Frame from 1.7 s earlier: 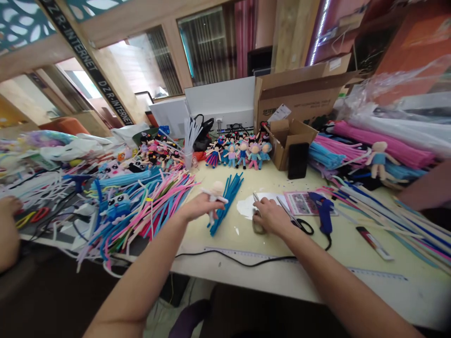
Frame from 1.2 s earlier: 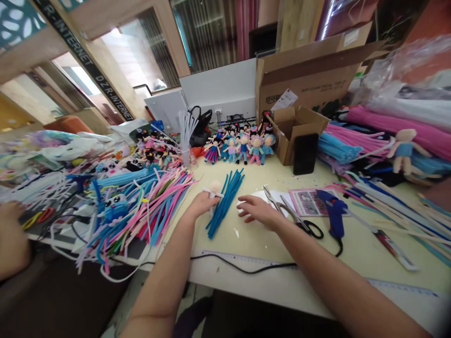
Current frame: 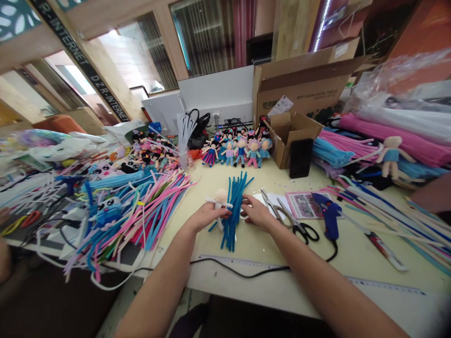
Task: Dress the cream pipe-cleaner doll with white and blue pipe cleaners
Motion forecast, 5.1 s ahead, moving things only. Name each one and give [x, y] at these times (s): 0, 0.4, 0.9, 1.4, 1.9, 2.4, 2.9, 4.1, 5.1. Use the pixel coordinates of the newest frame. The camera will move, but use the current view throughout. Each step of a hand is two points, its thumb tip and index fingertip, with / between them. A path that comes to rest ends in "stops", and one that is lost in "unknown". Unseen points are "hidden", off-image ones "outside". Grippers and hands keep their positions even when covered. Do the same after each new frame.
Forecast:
cream pipe-cleaner doll with white limbs: [220, 206] [206, 209] [248, 194] [217, 181] [212, 180] [219, 183] [240, 193] [241, 190] [235, 188]
bunch of blue pipe cleaners: [234, 209] [225, 210] [223, 192] stops
single blue pipe cleaner: hidden hidden hidden hidden hidden [246, 214] [273, 207] [253, 239] [256, 234]
left hand: [230, 211]/[231, 210] [217, 212]/[216, 222] [256, 199]/[256, 205] [222, 179]/[225, 179] [215, 178]/[220, 177] [222, 181]/[227, 179] [243, 196]/[247, 191] [244, 190]/[247, 190] [239, 187]/[243, 189]
right hand: [242, 205]/[239, 197] [234, 205]/[230, 196] [255, 193]/[254, 194] [255, 203]/[251, 203] [236, 205]/[234, 198] [241, 199]/[241, 190] [265, 192]/[266, 195] [245, 214]/[245, 216] [255, 211]/[251, 197]

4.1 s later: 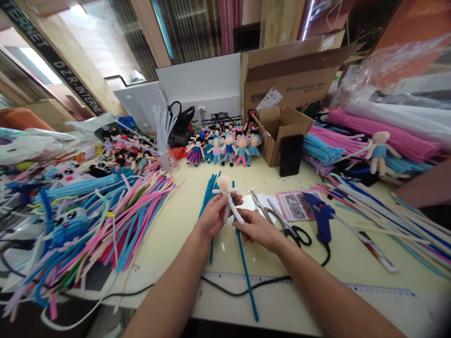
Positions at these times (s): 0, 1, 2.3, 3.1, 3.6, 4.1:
single blue pipe cleaner: [242, 252] [246, 243] [251, 238] [254, 244] [258, 242] [259, 242]
right hand: [232, 223]/[233, 224] [244, 217]/[240, 201] [250, 214]/[246, 194] [246, 216]/[236, 198] stops

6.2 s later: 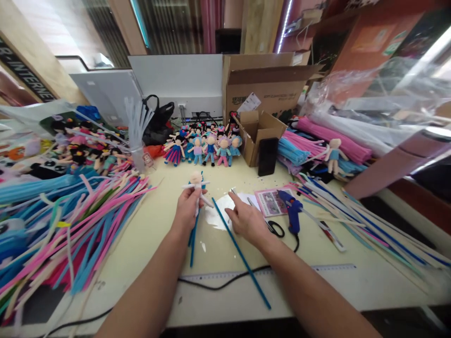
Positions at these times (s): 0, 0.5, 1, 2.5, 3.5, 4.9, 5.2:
cream pipe-cleaner doll with white limbs: [197, 188] [205, 194] [220, 212] [217, 197] [214, 191] stops
blue hot glue gun: [292, 205] [292, 205] [292, 206] [260, 194] stops
left hand: [202, 189]/[201, 190] [210, 192]/[211, 199] [224, 213]/[220, 219] [220, 199]/[221, 205] [217, 199]/[214, 192] [210, 201]/[206, 197] [213, 197]/[204, 195]
right hand: [229, 209]/[229, 194] [330, 216]/[332, 204] [284, 209]/[287, 213] [247, 201]/[251, 210] [252, 198]/[250, 205] stops

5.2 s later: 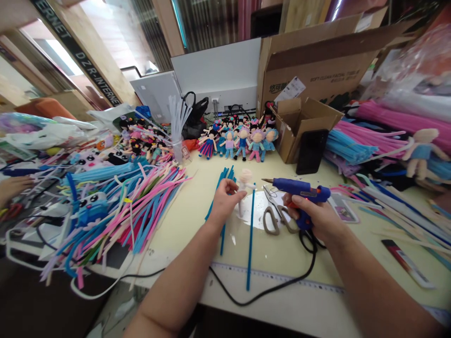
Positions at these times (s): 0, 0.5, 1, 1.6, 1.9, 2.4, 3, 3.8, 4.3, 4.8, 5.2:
cream pipe-cleaner doll with white limbs: [244, 186] [240, 184] [242, 185] [246, 189] [249, 189] [250, 189] [251, 190] [246, 192] [249, 193] stops
blue hot glue gun: [304, 191] [304, 191] [303, 192] [291, 199] [290, 200] [287, 201] [286, 201] [279, 204] stops
left hand: [245, 191]/[236, 188] [244, 187]/[243, 184] [246, 191]/[245, 185] [251, 193]/[248, 189] [247, 195]/[246, 188] [245, 196]/[245, 189] [246, 196]/[245, 191] [244, 195]/[244, 196] [245, 196]/[247, 198] stops
right hand: [290, 196]/[286, 202] [290, 196]/[286, 202] [289, 197]/[286, 205] [277, 207]/[279, 207] [276, 207]/[279, 207] [274, 207]/[278, 207] [274, 208]/[282, 211] [271, 209]/[278, 212] stops

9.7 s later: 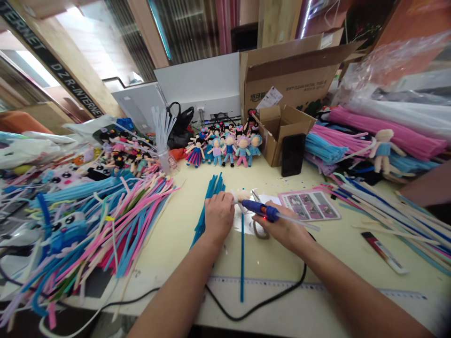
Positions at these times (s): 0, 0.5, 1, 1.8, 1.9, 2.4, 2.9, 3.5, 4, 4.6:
left hand: [231, 204]/[231, 203] [232, 203]/[232, 202] [233, 204]/[231, 201] [240, 202]/[232, 201] stops

